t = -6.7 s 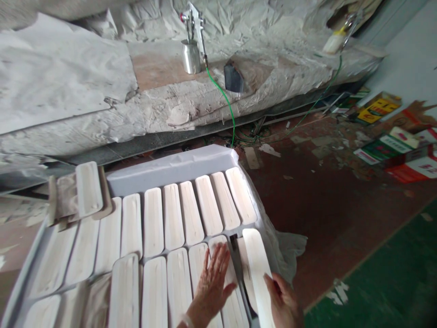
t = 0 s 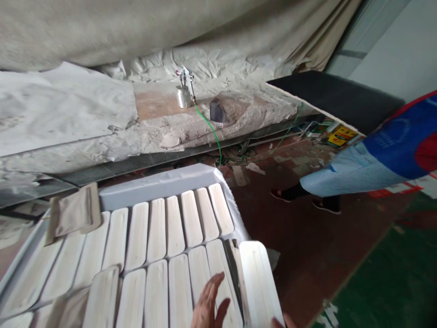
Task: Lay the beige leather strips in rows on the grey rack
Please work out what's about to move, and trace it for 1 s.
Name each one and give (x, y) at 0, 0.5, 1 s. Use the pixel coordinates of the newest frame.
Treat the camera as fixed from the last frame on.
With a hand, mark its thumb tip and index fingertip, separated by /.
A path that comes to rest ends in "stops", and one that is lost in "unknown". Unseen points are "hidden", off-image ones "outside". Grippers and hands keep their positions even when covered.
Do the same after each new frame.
left hand: (226, 293)/(224, 270) (224, 272)/(226, 253) (223, 265)/(225, 246)

